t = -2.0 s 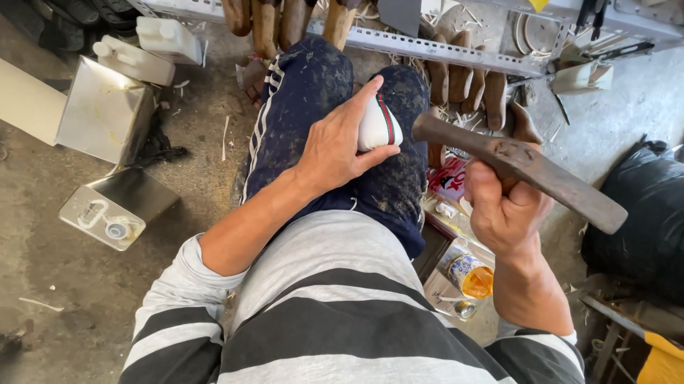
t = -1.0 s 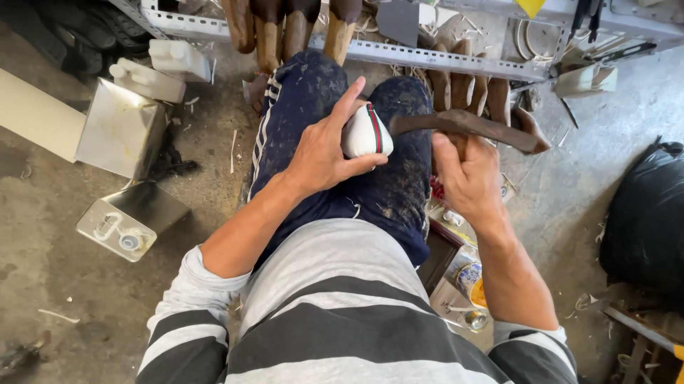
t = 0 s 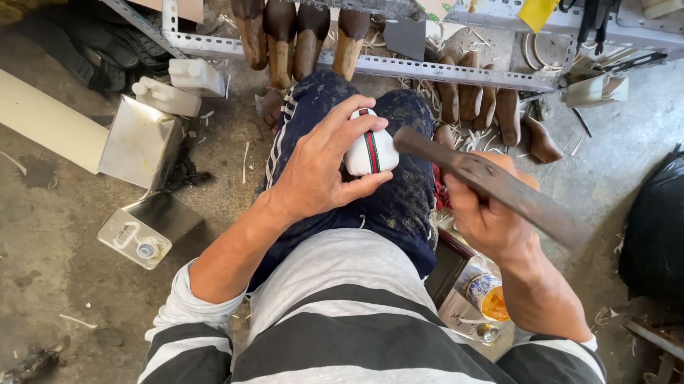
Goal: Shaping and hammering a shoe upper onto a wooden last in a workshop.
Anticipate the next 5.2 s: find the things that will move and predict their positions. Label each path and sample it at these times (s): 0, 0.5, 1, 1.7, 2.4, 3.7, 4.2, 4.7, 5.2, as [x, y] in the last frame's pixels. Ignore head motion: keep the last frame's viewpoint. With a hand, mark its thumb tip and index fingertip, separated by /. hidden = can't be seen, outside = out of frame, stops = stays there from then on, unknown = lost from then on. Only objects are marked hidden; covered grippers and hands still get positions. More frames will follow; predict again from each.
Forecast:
white shoe upper on wooden last: [371, 147] [357, 151] [346, 149] [320, 148] [319, 144] [365, 142] [380, 138] stops
cobbler's hammer: [481, 176] [453, 184] [448, 165] [406, 163] [391, 173] [436, 168] [393, 209] [477, 177] [476, 145]
left hand: [391, 174]/[380, 124] [381, 177]/[370, 128] [362, 179]/[351, 132] [329, 179]/[311, 135] [323, 177]/[304, 133] [334, 172]/[319, 121] [348, 172]/[338, 114] [392, 157]/[385, 124] [391, 156]/[382, 125]
right hand: [451, 178]/[462, 163] [427, 184]/[431, 168] [418, 167]/[422, 168] [390, 175]/[389, 186] [365, 179]/[371, 168] [406, 175]/[398, 190] [376, 207]/[377, 205] [453, 173]/[462, 171] [459, 144]/[460, 134]

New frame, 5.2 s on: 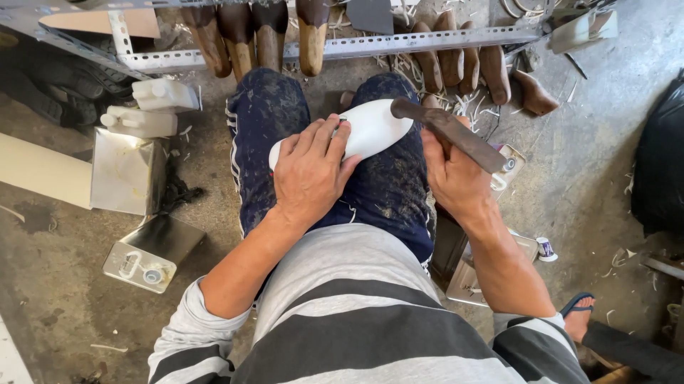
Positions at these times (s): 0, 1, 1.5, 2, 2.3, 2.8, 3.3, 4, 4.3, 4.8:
white shoe upper on wooden last: [351, 132] [344, 154] [346, 144] [359, 133] [355, 131] [352, 134] [360, 139] [355, 144] stops
cobbler's hammer: [447, 128] [437, 109] [419, 123] [422, 167] [417, 178] [447, 139] [415, 175] [420, 175] [421, 172] [422, 168]
black wristwatch: hidden hidden hidden hidden hidden hidden outside outside outside [323, 195]
left hand: [362, 152]/[347, 123] [353, 184]/[357, 163] [363, 167]/[353, 139] [359, 138]/[344, 117] [354, 133]/[339, 116] [358, 140]/[342, 121] [352, 147]/[340, 113] outside outside [318, 153]/[317, 145]
right hand: [428, 130]/[429, 118] [415, 124]/[416, 126] [398, 139]/[407, 143] [404, 163]/[404, 183] [398, 176]/[405, 199] [411, 134]/[423, 125] [403, 169]/[405, 166] [406, 175]/[411, 164] [407, 172]/[412, 160] [411, 164]/[414, 157]

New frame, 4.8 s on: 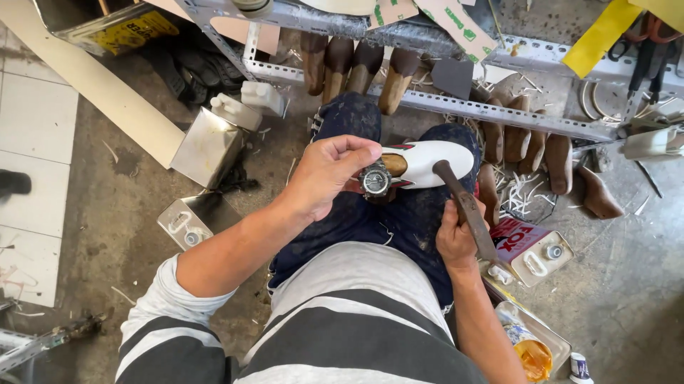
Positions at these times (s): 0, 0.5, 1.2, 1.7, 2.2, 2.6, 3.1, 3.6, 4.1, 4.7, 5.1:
white shoe upper on wooden last: [411, 165] [411, 165] [411, 165] [411, 165] [411, 165] [411, 165] [411, 165] [416, 160] [417, 169] [398, 176] [408, 167]
cobbler's hammer: [464, 205] [465, 206] [465, 205] [464, 206] [463, 210] [461, 214] [462, 210] [489, 212] [512, 191] [471, 155] [477, 158]
black wristwatch: [375, 179] [371, 168] [367, 153] [372, 140] [355, 23] outside outside outside hidden hidden hidden
left hand: [380, 151]/[380, 147] [375, 140]/[374, 136] [370, 127]/[368, 124] [373, 114]/[370, 112] outside outside outside [419, 189]/[425, 138] [419, 192]/[420, 152] [416, 195]/[415, 163] [422, 178]/[412, 151]
right hand: [454, 198]/[459, 194] [453, 202]/[460, 198] [452, 200]/[460, 196] [453, 202]/[460, 197] [450, 205]/[457, 197] [448, 208]/[455, 201] [450, 205]/[456, 199] [474, 204]/[467, 212] [484, 187]/[492, 186] [449, 166]/[470, 179] [460, 164]/[464, 184]

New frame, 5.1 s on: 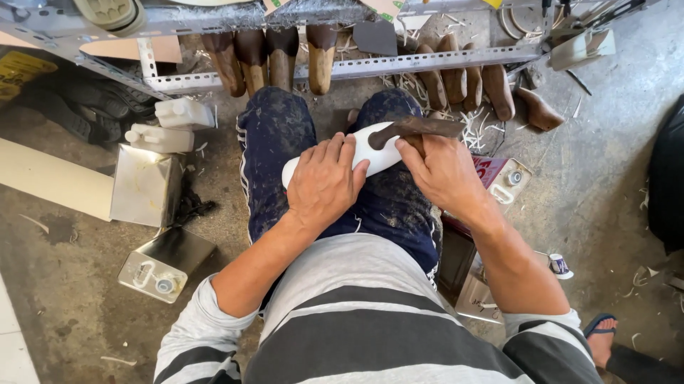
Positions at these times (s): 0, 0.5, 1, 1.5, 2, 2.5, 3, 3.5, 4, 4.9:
white shoe upper on wooden last: [353, 153] [364, 143] [363, 148] [361, 150] [365, 145] [363, 147] [363, 146] [353, 165] [355, 175] [351, 168]
cobbler's hammer: [417, 127] [416, 189] [429, 141] [418, 124] [416, 192] [432, 154] [435, 154] [488, 134] [460, 123] [415, 139]
left hand: [369, 161]/[351, 135] [363, 142]/[346, 133] [364, 148]/[349, 133] [365, 153]/[350, 135] [359, 138]/[343, 142] [357, 139]/[343, 141] [362, 143]/[345, 144] [372, 181]/[364, 147] [365, 192]/[369, 174] [373, 188]/[356, 152]
right hand: [402, 138]/[412, 156] [402, 187]/[403, 192] [407, 148]/[417, 136] [402, 132]/[412, 154] [400, 182]/[401, 199] [413, 155]/[420, 148] [406, 153]/[418, 149] [464, 146]/[462, 156] [439, 144]/[438, 144] [390, 156]/[403, 146]

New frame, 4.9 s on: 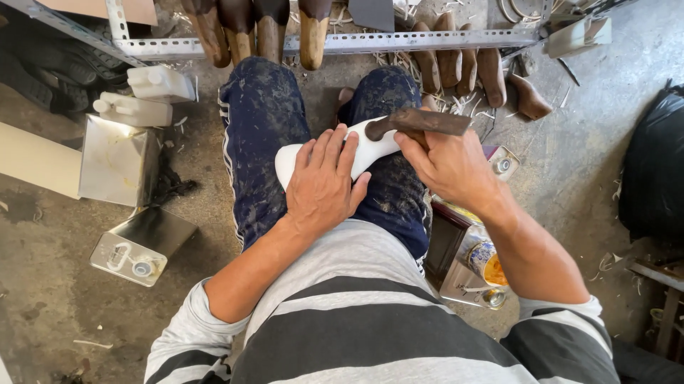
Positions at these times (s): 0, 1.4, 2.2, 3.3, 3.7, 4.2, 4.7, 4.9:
white shoe upper on wooden last: [347, 149] [363, 132] [354, 158] [364, 148] [349, 147] stops
cobbler's hammer: [419, 121] [452, 130] [503, 133] [502, 125] [488, 145] [501, 146] [495, 140] [501, 136]
left hand: [371, 172]/[355, 133] [360, 125]/[345, 127] [371, 184]/[363, 150] [352, 150]/[352, 123] [382, 160]/[389, 120] [422, 155]/[396, 132] [415, 154]/[392, 133] [416, 153]/[392, 133]
right hand: [392, 138]/[405, 128] [436, 130]/[438, 122] [477, 139]/[472, 178] [487, 135]/[480, 142] [472, 151]/[468, 165] [476, 146]/[473, 188] [463, 144]/[463, 174] [472, 138]/[464, 181]

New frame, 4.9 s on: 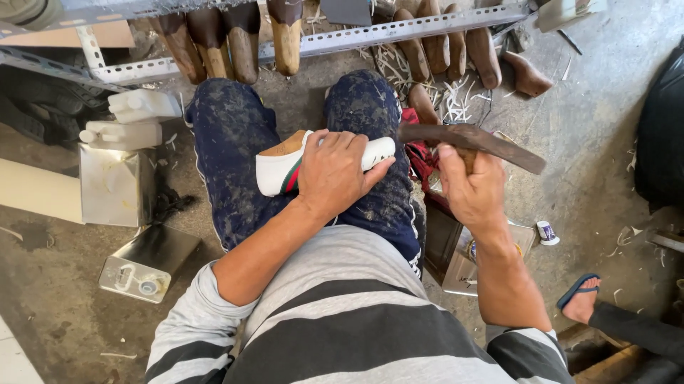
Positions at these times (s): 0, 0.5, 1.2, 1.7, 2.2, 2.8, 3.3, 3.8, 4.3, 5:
white shoe upper on wooden last: [321, 161] [322, 162] [320, 161] [341, 172] [328, 179] [327, 182] [324, 181] [330, 177] [316, 204] [317, 192]
cobbler's hammer: [470, 139] [462, 145] [455, 139] [465, 139] [463, 162] [405, 190] [404, 184] [430, 157] [461, 148] [417, 213]
left hand: [388, 159]/[363, 140] [387, 158]/[364, 141] [386, 158]/[363, 143] [385, 190]/[372, 154] [354, 204]/[344, 160] [364, 198]/[356, 165] [364, 193]/[356, 163] [358, 190]/[351, 161] [322, 243]/[333, 181] [330, 213]/[325, 180]
right hand: [440, 143]/[436, 187] [437, 148]/[430, 189] [436, 149]/[428, 164] [448, 148]/[440, 163] [436, 169]/[435, 214] [378, 196]/[387, 187] [372, 194]/[387, 186] [402, 171]/[412, 216] [440, 158]/[431, 193] [385, 224]/[384, 202]

